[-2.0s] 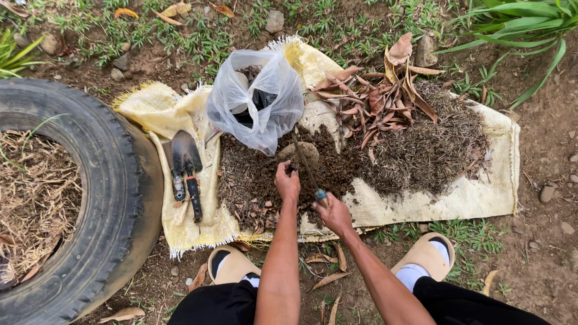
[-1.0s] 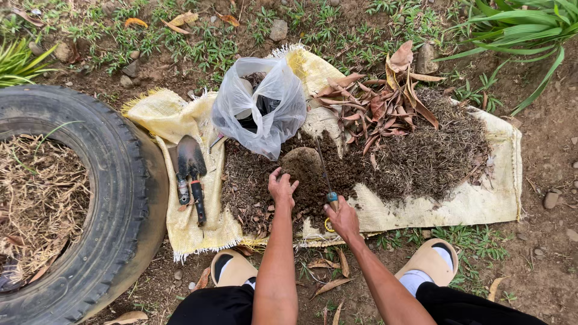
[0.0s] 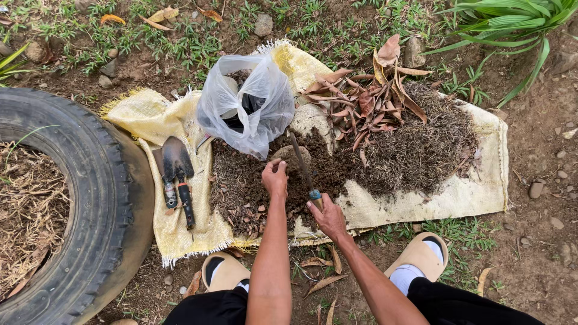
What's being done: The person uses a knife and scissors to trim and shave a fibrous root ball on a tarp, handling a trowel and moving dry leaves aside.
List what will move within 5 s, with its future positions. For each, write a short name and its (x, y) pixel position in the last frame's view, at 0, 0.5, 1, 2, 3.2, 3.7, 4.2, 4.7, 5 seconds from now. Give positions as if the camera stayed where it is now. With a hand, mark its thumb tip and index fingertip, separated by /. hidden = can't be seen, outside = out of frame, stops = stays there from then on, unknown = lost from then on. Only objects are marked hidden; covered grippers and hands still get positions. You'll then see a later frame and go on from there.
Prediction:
long knife with teal and wood handle: (308, 179) (306, 176) (307, 176) (306, 181) (310, 185) (306, 184) (308, 187) (322, 182) (320, 182)
left hand: (283, 162)/(281, 161) (287, 144)/(280, 137) (298, 140)/(288, 136) (292, 169)/(289, 164) (292, 165)/(289, 158) (290, 167)/(292, 164) (288, 168)/(289, 162) (295, 187)/(284, 174) (279, 174)/(265, 169)
right hand: (310, 203)/(317, 206) (307, 205)/(311, 204) (302, 206)/(307, 204) (312, 208)/(319, 212) (312, 210)/(320, 213) (308, 208)/(318, 211) (309, 212)/(320, 215) (323, 206)/(329, 214) (322, 210)/(329, 214)

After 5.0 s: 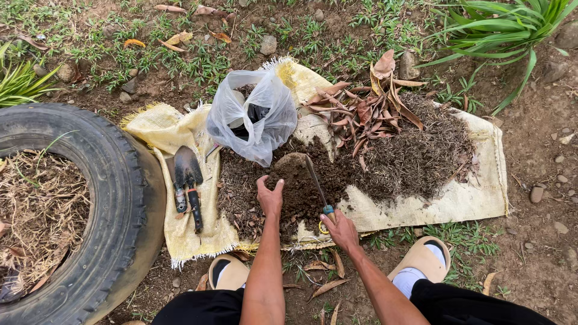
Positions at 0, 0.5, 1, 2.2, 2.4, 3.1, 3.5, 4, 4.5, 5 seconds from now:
long knife with teal and wood handle: (321, 191) (319, 185) (312, 183) (305, 189) (305, 192) (309, 187) (313, 191) (312, 186) (311, 192) (310, 194)
left hand: (282, 183)/(268, 179) (295, 177)/(282, 165) (300, 183)/(292, 173) (295, 182)/(290, 173) (294, 182)/(290, 173) (295, 178)/(291, 172) stops
right hand: (322, 218)/(330, 222) (319, 210)/(324, 216) (312, 207)/(319, 211) (307, 212)/(316, 215) (308, 216)/(318, 219) (310, 211)/(317, 216) (312, 214)/(321, 218) (312, 210)/(319, 214) (311, 214)/(316, 217) (312, 217)/(321, 220)

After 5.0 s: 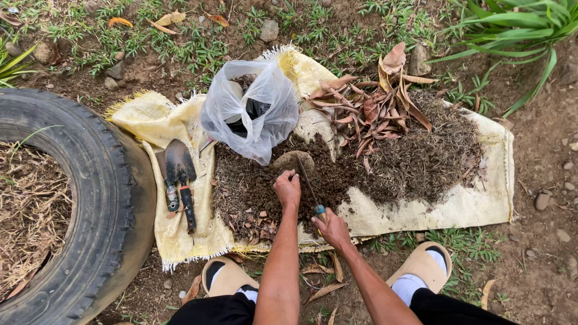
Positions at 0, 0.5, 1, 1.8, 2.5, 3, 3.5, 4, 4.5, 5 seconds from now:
left hand: (296, 174)/(293, 170) (290, 176)/(287, 173) (292, 175)/(286, 169) (287, 170)/(285, 167) (300, 188)/(297, 182) (294, 172)/(293, 168) (296, 173)/(295, 168) (290, 174)/(290, 167) stops
right hand: (312, 217)/(322, 220) (312, 212)/(320, 218) (307, 223)/(315, 225) (314, 207)/(320, 211) (313, 218)/(317, 208) (312, 220)/(316, 217) (315, 219)/(317, 213) (312, 218)/(315, 212) (312, 215)/(316, 216) (307, 208)/(311, 203)

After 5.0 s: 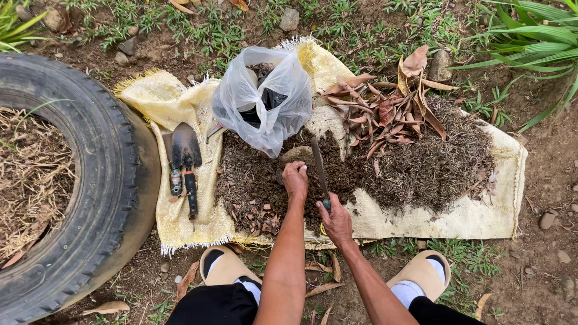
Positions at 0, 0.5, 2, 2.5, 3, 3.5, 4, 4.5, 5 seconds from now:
long knife with teal and wood handle: (322, 182) (317, 190) (326, 202) (319, 191) (318, 184) (317, 194) (316, 192) (314, 189) (311, 183)
left hand: (304, 168)/(303, 166) (302, 169)/(302, 167) (294, 180)/(295, 168) (303, 174)/(301, 164) (303, 174)/(301, 166) (302, 174)/(299, 165) stops
right hand: (319, 204)/(323, 200) (315, 212)/(321, 211) (326, 227)/(329, 228) (318, 214)/(324, 216) (315, 207)/(321, 205) (315, 215)/(323, 218) (315, 213)/(324, 216) (314, 209)/(318, 210) (309, 204)/(315, 201)

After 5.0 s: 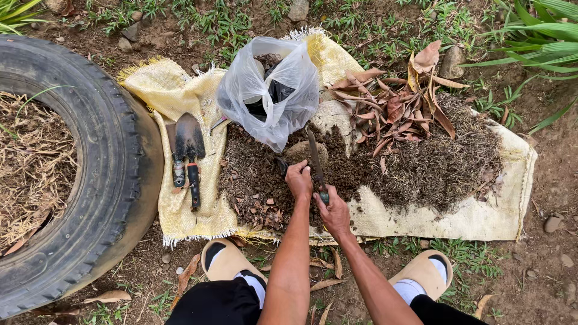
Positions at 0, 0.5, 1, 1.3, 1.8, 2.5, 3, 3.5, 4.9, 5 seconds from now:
long knife with teal and wood handle: (319, 174) (321, 187) (320, 187) (319, 173) (324, 186) (326, 181) (326, 179) (322, 186) (331, 181) (329, 184)
left hand: (307, 167)/(306, 162) (308, 170)/(307, 163) (306, 167)/(304, 160) (306, 167)/(303, 159) (309, 167)/(306, 160) (311, 165)/(310, 159) (307, 166)/(303, 160) (307, 164)/(306, 159) (303, 153)/(300, 147) (316, 165)/(309, 156)
right hand: (317, 196)/(322, 192) (322, 209)/(327, 209) (321, 209)/(331, 208) (320, 198)/(326, 197) (322, 209)/(329, 208) (325, 202)/(332, 206) (324, 201)/(329, 202) (323, 207)/(331, 210) (325, 206)/(332, 195) (324, 207)/(329, 196)

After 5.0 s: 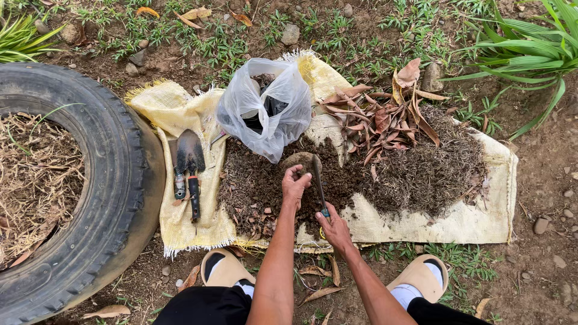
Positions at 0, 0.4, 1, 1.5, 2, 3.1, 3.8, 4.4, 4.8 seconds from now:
long knife with teal and wood handle: (321, 192) (321, 187) (328, 174) (320, 189) (321, 189) (318, 188) (322, 179) (320, 189) (323, 193)
left hand: (308, 176)/(301, 168) (285, 162)/(291, 162) (304, 166)/(299, 161) (307, 175)/(302, 161) (301, 173)/(299, 163) (303, 176)/(299, 165) (301, 176)/(297, 164) (299, 171)/(291, 162) (300, 171)/(295, 162)
right hand: (317, 214)/(322, 204) (317, 211)/(320, 209) (321, 199)/(327, 193) (316, 212)/(322, 214) (321, 210)/(326, 213) (316, 211)/(324, 215) (317, 202)/(323, 205) (317, 211)/(323, 217) (322, 216)/(329, 223)

